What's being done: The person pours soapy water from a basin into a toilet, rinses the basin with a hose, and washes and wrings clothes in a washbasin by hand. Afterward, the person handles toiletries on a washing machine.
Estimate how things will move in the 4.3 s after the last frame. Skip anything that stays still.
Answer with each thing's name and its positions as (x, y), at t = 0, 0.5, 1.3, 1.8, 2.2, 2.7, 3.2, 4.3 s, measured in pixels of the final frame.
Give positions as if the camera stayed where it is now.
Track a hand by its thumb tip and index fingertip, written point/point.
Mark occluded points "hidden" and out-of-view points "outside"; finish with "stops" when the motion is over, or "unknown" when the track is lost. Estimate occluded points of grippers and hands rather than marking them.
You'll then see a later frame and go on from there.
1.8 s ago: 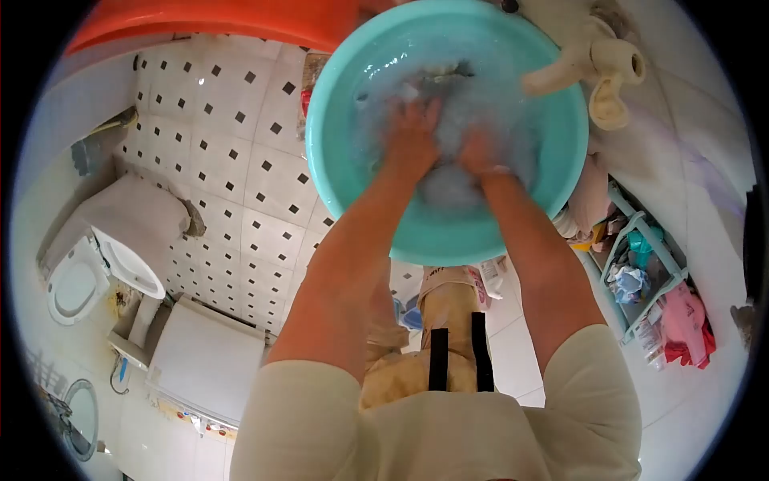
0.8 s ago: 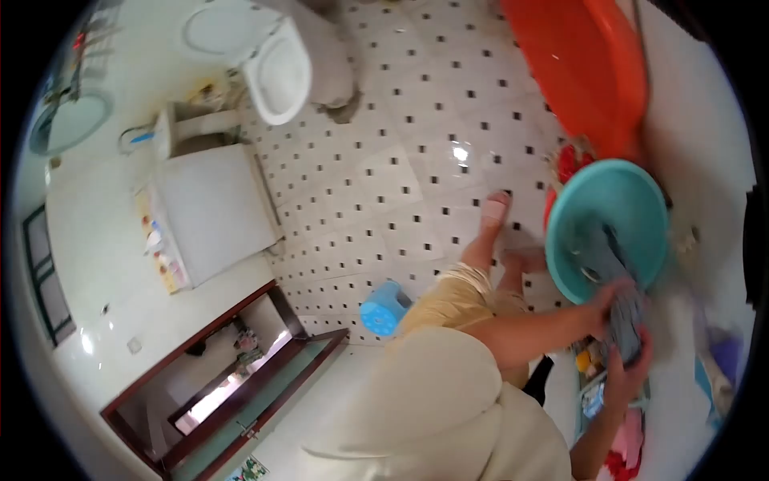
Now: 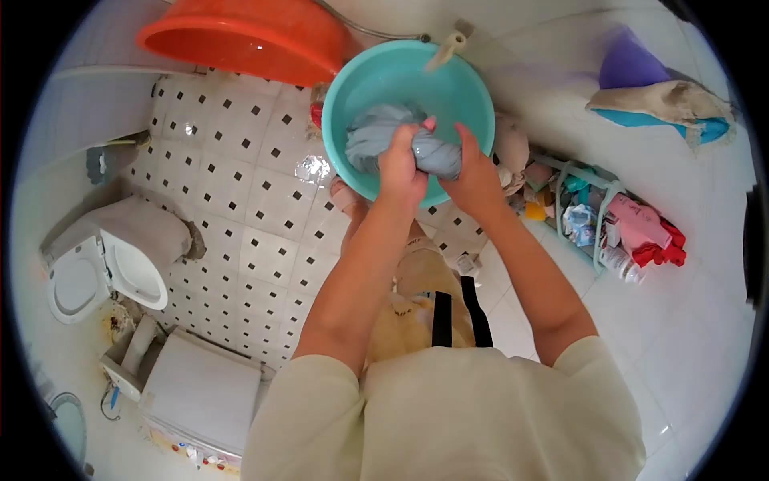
gray drawstring garment: (402, 144) (404, 125) (418, 174) (419, 196) (415, 216) (388, 159) (422, 161) (421, 195)
left hand: (415, 125)/(421, 121) (428, 118)/(435, 126) (434, 174)/(437, 190) (415, 144)/(445, 155) (437, 168)/(465, 165) (336, 124)/(390, 119) (382, 154)/(411, 155) (399, 215)/(451, 204)
right hand: (443, 174)/(455, 131) (427, 173)/(414, 173) (427, 134)/(420, 135) (432, 153)/(446, 148) (401, 127)/(386, 128) (439, 116)/(390, 99) (440, 109)/(420, 99) (460, 104)/(391, 105)

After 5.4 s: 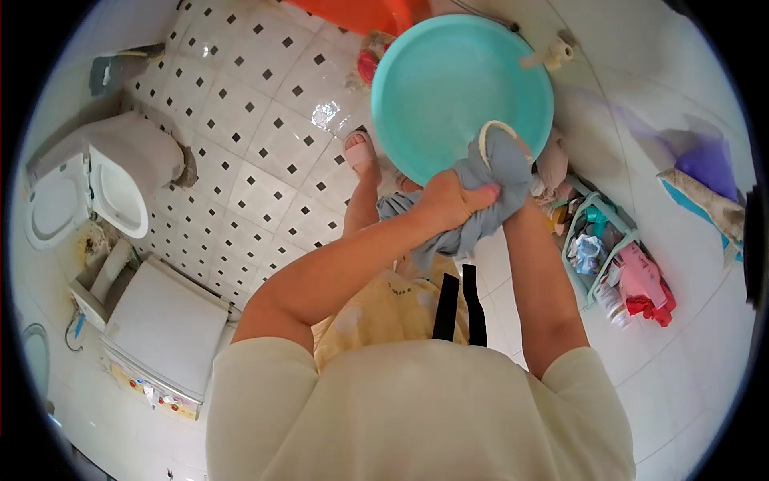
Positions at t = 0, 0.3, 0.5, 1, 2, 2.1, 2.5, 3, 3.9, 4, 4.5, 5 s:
turquoise plastic basin: (463, 105) (463, 105) (463, 105) (462, 104) (379, 147) (337, 157) (165, 220) (115, 273) (82, 296) (100, 287) (105, 272) (139, 162)
gray drawstring garment: (475, 198) (447, 197) (406, 180) (358, 143) (284, 239) (266, 256) (189, 299) (134, 325) (78, 339) (78, 348) (88, 374) (105, 272)
left hand: (496, 193)/(477, 183) (469, 185)/(455, 174) (424, 196)/(417, 175) (382, 142)/(375, 130) (293, 264)/(286, 235) (261, 285)/(256, 257) (165, 323)/(170, 304) (110, 334)/(116, 322) (63, 348)/(63, 334) (65, 357)/(64, 344) (74, 373)/(73, 358) (54, 326)/(55, 287)
right hand: (500, 132)/(490, 127) (477, 141)/(464, 137) (483, 159)/(473, 160) (509, 164)/(501, 162) (469, 203)/(466, 179) (438, 204)/(432, 176) (208, 206)/(206, 183) (130, 247)/(132, 237) (119, 270)/(120, 270) (119, 274)/(120, 276) (129, 264)/(131, 262) (192, 180)/(194, 150)

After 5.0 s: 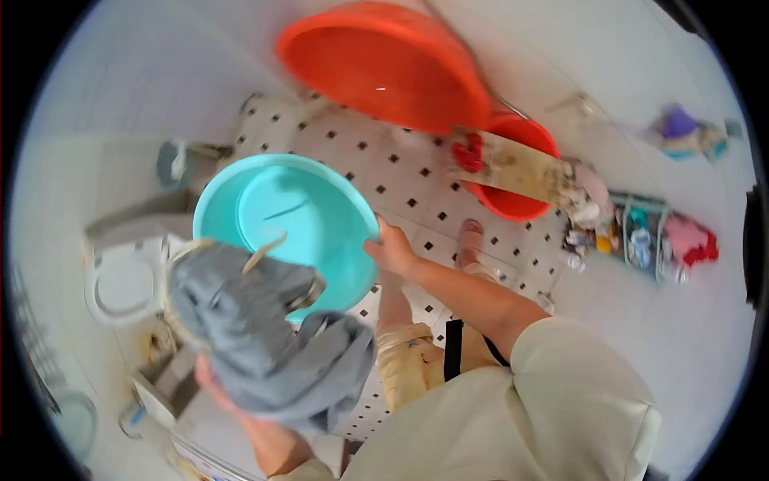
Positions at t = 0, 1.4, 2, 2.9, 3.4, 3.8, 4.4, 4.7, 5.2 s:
turquoise plastic basin: (286, 234) (534, 165) stops
gray drawstring garment: (267, 331) (531, 179) stops
pale pink and white laundry bundle: (589, 196) (589, 196) (589, 196) (595, 198) (623, 202) (512, 160) stops
white mug: hidden hidden hidden (589, 196) (589, 196) (590, 197) (601, 195) (558, 146) (538, 139)
left hand: (196, 374)/(203, 329) (507, 216)/(493, 205) (478, 220)/(474, 216) (516, 233)/(513, 232) (518, 234)/(517, 233) (507, 241)/(504, 239) (496, 293)/(490, 289) (493, 341)/(487, 337) (490, 374)/(487, 369)
right hand: (371, 243)/(366, 219) (594, 116)/(598, 104) (611, 132)/(613, 130) (610, 204)/(617, 195) (637, 212)/(639, 196) (591, 206)/(594, 195) (610, 197)/(602, 199) (581, 153)/(571, 154) (544, 156)/(547, 148)

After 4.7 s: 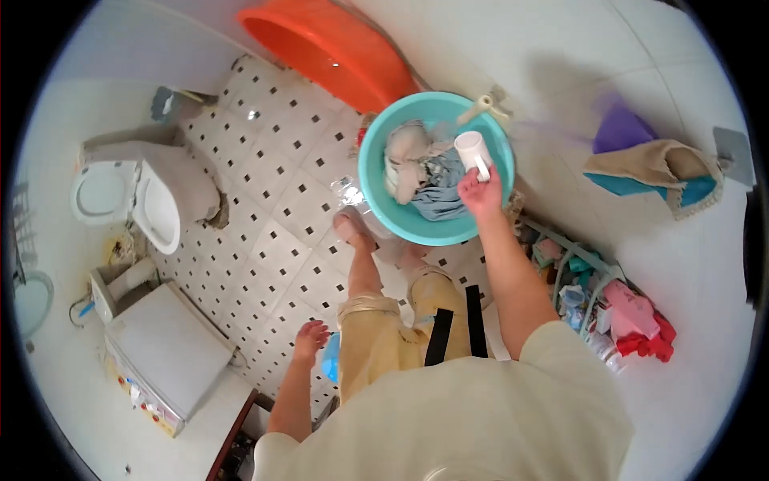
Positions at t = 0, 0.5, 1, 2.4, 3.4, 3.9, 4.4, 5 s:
white mug: (472, 153) (445, 140) (333, 229) (127, 337) (114, 380) stops
white toothbrush: hidden hidden hidden (163, 414) (163, 414) (165, 415) (104, 378) (113, 374)
left hand: (320, 327)/(322, 322) (310, 357)/(314, 352) (254, 380)/(257, 375) (237, 406)/(239, 403) (197, 406)/(200, 404) (200, 403)/(203, 402) (205, 408)/(209, 405) (198, 407)/(201, 403)
right hand: (493, 166)/(477, 163) (436, 158)/(447, 151) (317, 253)/(329, 235) (125, 351)/(122, 339) (114, 387)/(113, 384) (164, 416)/(164, 412) (109, 385)/(107, 381) (115, 377)/(111, 378)

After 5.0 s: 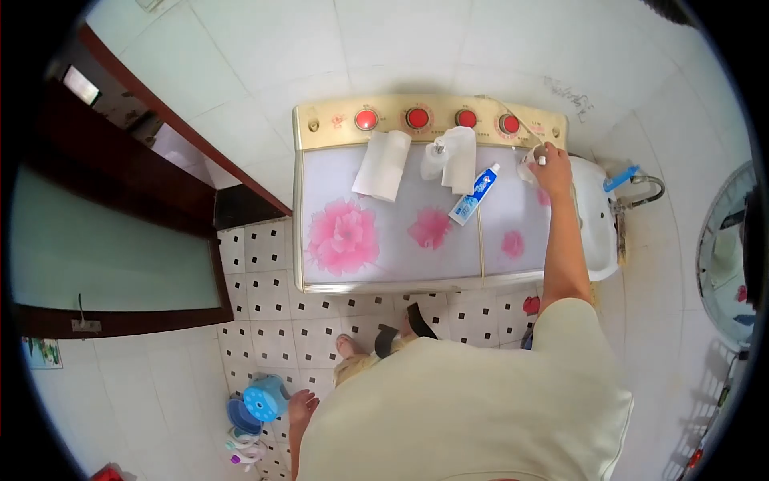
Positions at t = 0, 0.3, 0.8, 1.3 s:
left hand: (306, 395)/(308, 389) (290, 391)/(293, 387) (227, 387)/(229, 385) (204, 345)/(206, 343)
right hand: (537, 163)/(548, 145) (543, 170)/(553, 151) (244, 311)/(248, 305) (220, 258)/(223, 255)

